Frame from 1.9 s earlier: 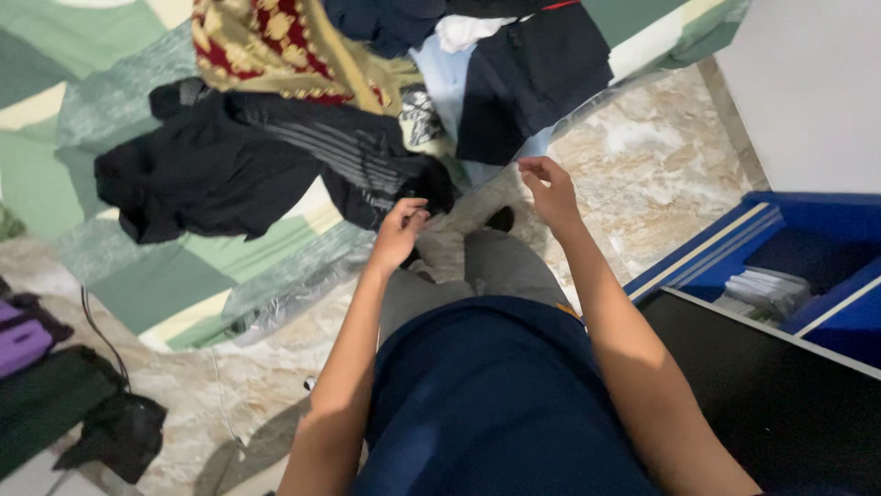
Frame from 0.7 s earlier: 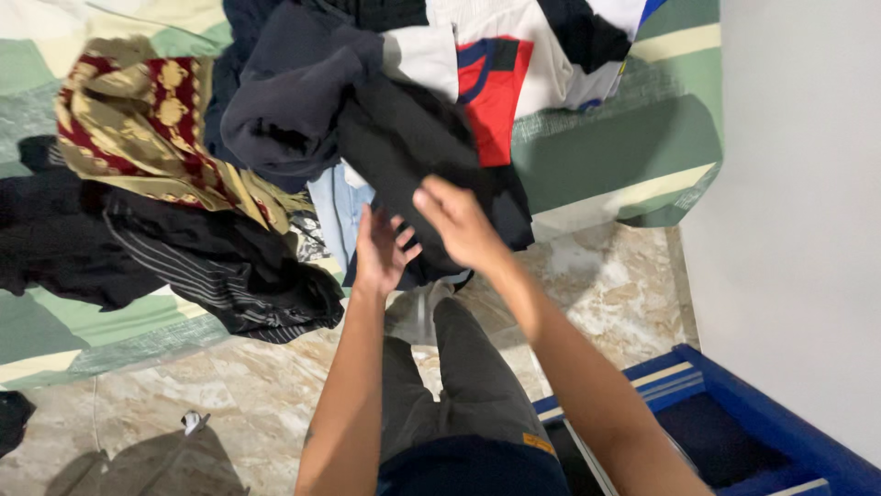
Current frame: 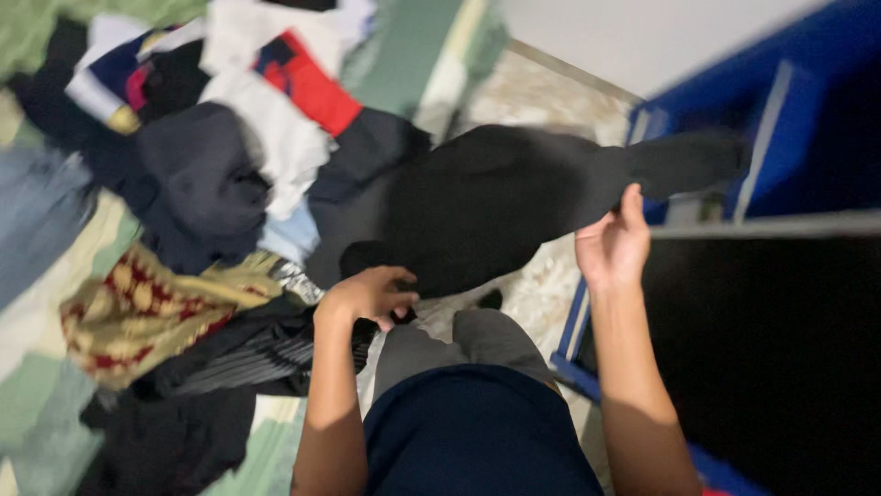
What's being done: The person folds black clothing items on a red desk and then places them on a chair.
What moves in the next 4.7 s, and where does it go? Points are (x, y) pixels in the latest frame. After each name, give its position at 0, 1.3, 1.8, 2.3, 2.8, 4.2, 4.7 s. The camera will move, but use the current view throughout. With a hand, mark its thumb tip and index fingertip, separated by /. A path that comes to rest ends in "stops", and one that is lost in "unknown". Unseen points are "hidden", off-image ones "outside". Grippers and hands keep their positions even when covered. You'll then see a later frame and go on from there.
black trousers: (489, 204) outside (566, 494) outside outside outside outside
left hand: (413, 292)/(412, 274) outside outside outside outside outside outside
right hand: (635, 189)/(620, 174) outside outside outside outside outside outside

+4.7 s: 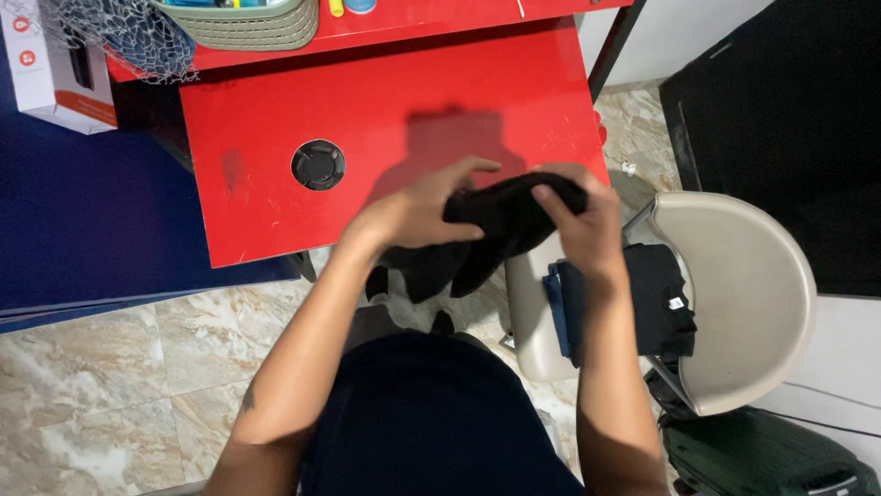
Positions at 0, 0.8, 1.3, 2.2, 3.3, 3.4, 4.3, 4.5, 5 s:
black trousers: (489, 227) (446, 305) (454, 268) (444, 265) (434, 266) (432, 268) (373, 183) (344, 167) (310, 143)
left hand: (474, 235)/(493, 168) (453, 271)/(472, 290) (419, 325)/(404, 282) (472, 242)/(434, 210) (429, 238)/(434, 207) (429, 229)/(445, 216) (323, 105)/(339, 86) (290, 70)/(308, 52) (296, 69)/(320, 68)
right hand: (537, 190)/(541, 174) (508, 296)/(488, 273) (481, 257)/(477, 224) (442, 257)/(464, 202) (446, 244)/(465, 212) (444, 239)/(464, 208) (428, 199)/(436, 166) (419, 185)/(422, 170) (383, 139)/(374, 132)

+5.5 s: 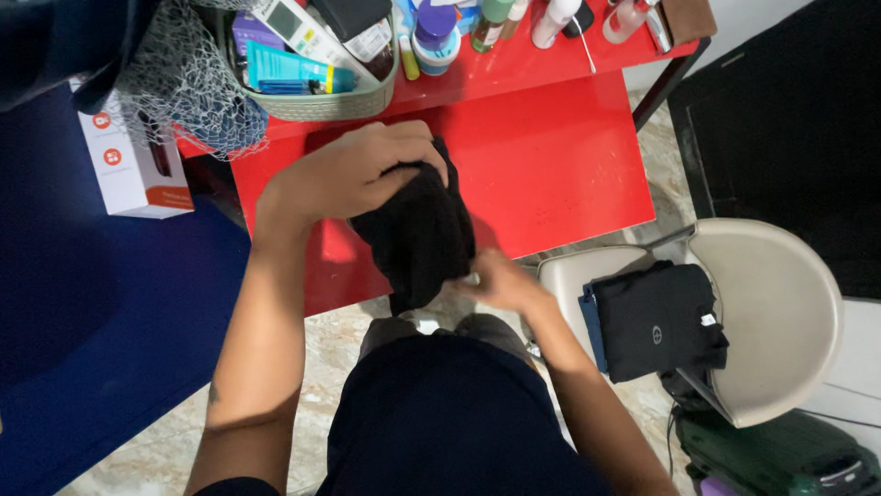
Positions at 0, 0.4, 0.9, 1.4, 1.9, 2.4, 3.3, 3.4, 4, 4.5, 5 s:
black trousers: (420, 231) (410, 229) (439, 229) (419, 259) (533, 213) (535, 273) (430, 235) (427, 235) (434, 231) (405, 201) (390, 202)
left hand: (424, 183)/(441, 180) (381, 154)/(400, 149) (314, 189)/(333, 182) (312, 216)/(322, 210) (423, 216)/(427, 205) (512, 250)/(503, 225) (403, 213)/(389, 203) (404, 207)/(391, 197) (384, 184)/(369, 177) (310, 181)/(299, 180) (307, 187)/(296, 189)
right hand: (449, 288)/(464, 282) (468, 308)/(483, 313) (548, 240)/(545, 233) (526, 308)/(530, 297) (581, 183)/(578, 175) (532, 246)/(549, 229) (486, 280)/(481, 255) (480, 293)/(474, 263) (510, 274)/(515, 270) (550, 210)/(560, 200) (507, 212)/(519, 198)

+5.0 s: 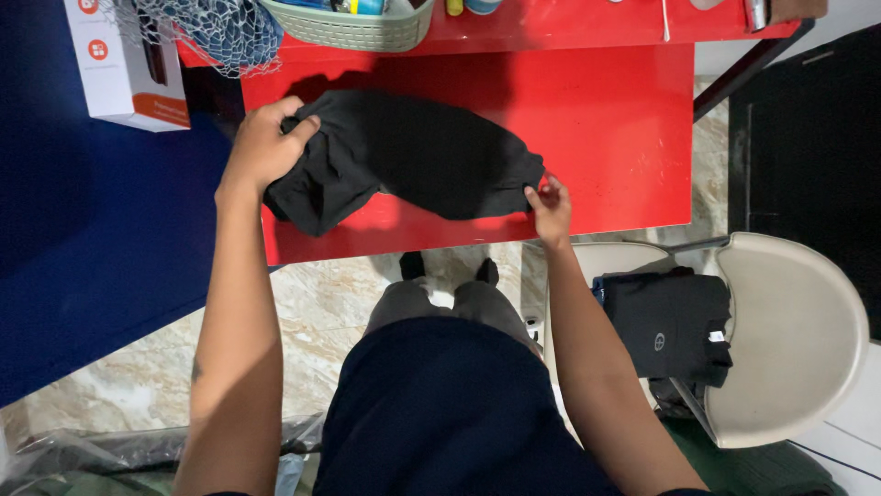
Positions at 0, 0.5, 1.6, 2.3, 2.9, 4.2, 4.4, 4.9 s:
black trousers: (406, 154) (402, 153) (450, 127) (499, 195) (475, 165) (492, 175) (526, 173) (508, 180)
left hand: (315, 121)/(304, 121) (300, 124)/(293, 129) (230, 111)/(233, 111) (309, 197)/(278, 166) (437, 188)/(422, 157) (629, 236)/(637, 204) (653, 229)/(659, 202) (429, 211)/(418, 191)
right hand: (530, 187)/(547, 174) (524, 165)/(537, 160) (739, 166)/(761, 152) (750, 137)/(758, 122) (540, 181)/(547, 152) (717, 180)/(701, 177) (765, 167)/(749, 155) (631, 134)/(650, 106)

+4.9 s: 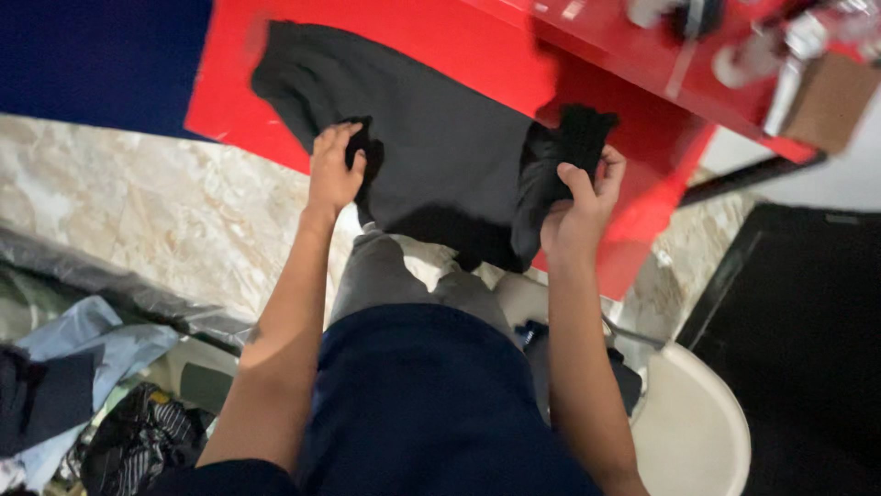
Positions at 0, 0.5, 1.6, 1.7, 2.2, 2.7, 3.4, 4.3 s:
black trousers: (440, 158) (372, 122) (395, 127) (401, 124) (456, 150) (389, 116) (390, 113) (493, 169)
left hand: (363, 155)/(361, 128) (301, 114)/(293, 89) (382, 120)/(392, 95) (403, 130)/(411, 101) (385, 108)/(385, 87) (315, 124)/(343, 122) (310, 120)/(331, 121) (421, 157)/(406, 133)
right hand: (566, 170)/(600, 151) (349, 81)/(379, 61) (486, 185)/(495, 193) (484, 181)/(492, 179) (512, 173)/(541, 135) (323, 130)/(327, 79) (303, 175)/(341, 97) (540, 226)/(556, 232)

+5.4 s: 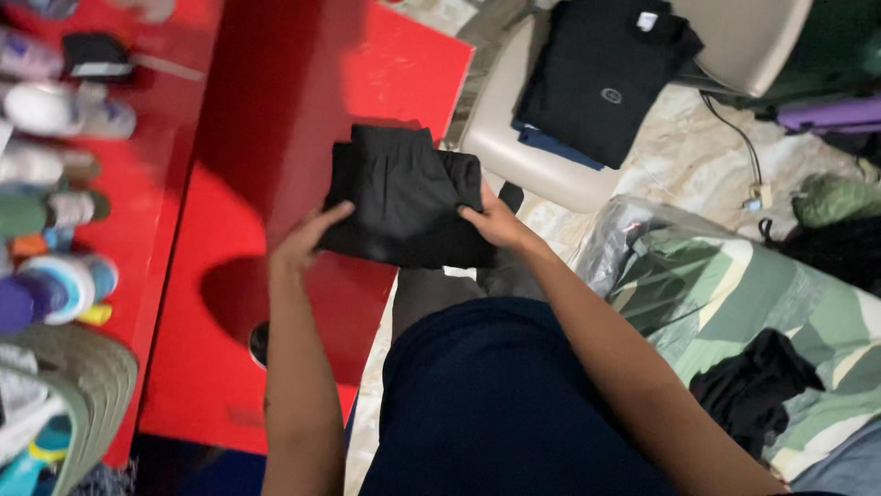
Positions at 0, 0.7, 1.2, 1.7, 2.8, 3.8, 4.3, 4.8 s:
black trousers: (406, 200) (626, 85) (624, 87) (624, 87) hidden hidden hidden hidden
left hand: (345, 207)/(338, 191) (581, 101)/(551, 56) (605, 187)/(604, 164) (703, 316)/(685, 308) outside outside outside outside
right hand: (463, 210)/(470, 172) (660, 126)/(698, 111) (660, 200)/(663, 186) (727, 402)/(728, 395) outside outside outside outside

